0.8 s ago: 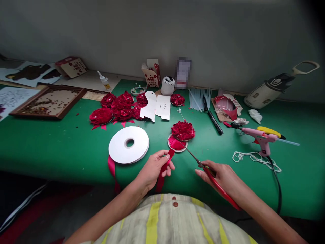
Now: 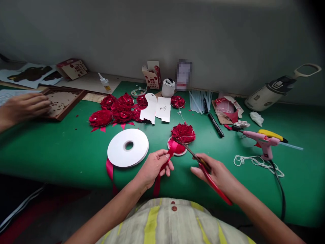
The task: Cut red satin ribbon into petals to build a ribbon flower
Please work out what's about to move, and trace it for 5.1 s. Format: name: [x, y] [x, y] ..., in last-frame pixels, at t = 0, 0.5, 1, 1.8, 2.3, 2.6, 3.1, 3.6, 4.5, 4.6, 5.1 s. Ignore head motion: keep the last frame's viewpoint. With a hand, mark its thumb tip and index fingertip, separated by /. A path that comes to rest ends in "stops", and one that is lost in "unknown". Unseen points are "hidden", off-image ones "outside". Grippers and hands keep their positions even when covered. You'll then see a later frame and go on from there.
red-handled scissors: [203, 167] [201, 173] [201, 170] [200, 170] [203, 172] [202, 173] [202, 174] [200, 171] [205, 175] [205, 178] [205, 179]
left hand: [171, 154]/[172, 159] [175, 153]/[177, 157] [176, 153]/[176, 157] [176, 153]/[176, 157] [171, 153]/[172, 154] [173, 150]/[174, 152] [175, 153]/[175, 157] [176, 153]/[177, 157] [168, 160]/[171, 157] [170, 161]/[172, 156] [179, 156]/[178, 144]
right hand: [191, 168]/[193, 163] [191, 175]/[193, 173] [191, 173]/[194, 172] [191, 172]/[196, 175] [194, 175]/[195, 174] [194, 178]/[196, 176] [193, 179]/[197, 178] [192, 175]/[196, 175] [196, 179]/[196, 175] [197, 183]/[197, 179] [195, 184]/[201, 182]

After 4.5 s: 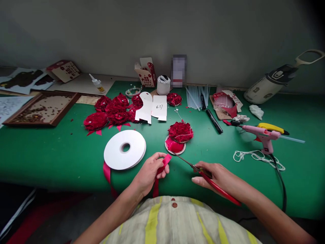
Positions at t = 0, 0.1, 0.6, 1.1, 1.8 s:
left hand: [166, 160]/[169, 158] [167, 162]/[169, 157] [176, 156]/[175, 143] [176, 151]/[174, 139] [170, 153]/[169, 143]
right hand: [194, 179]/[195, 175] [195, 183]/[196, 178] [193, 184]/[199, 181] [192, 175]/[197, 173] [194, 171]/[195, 170]

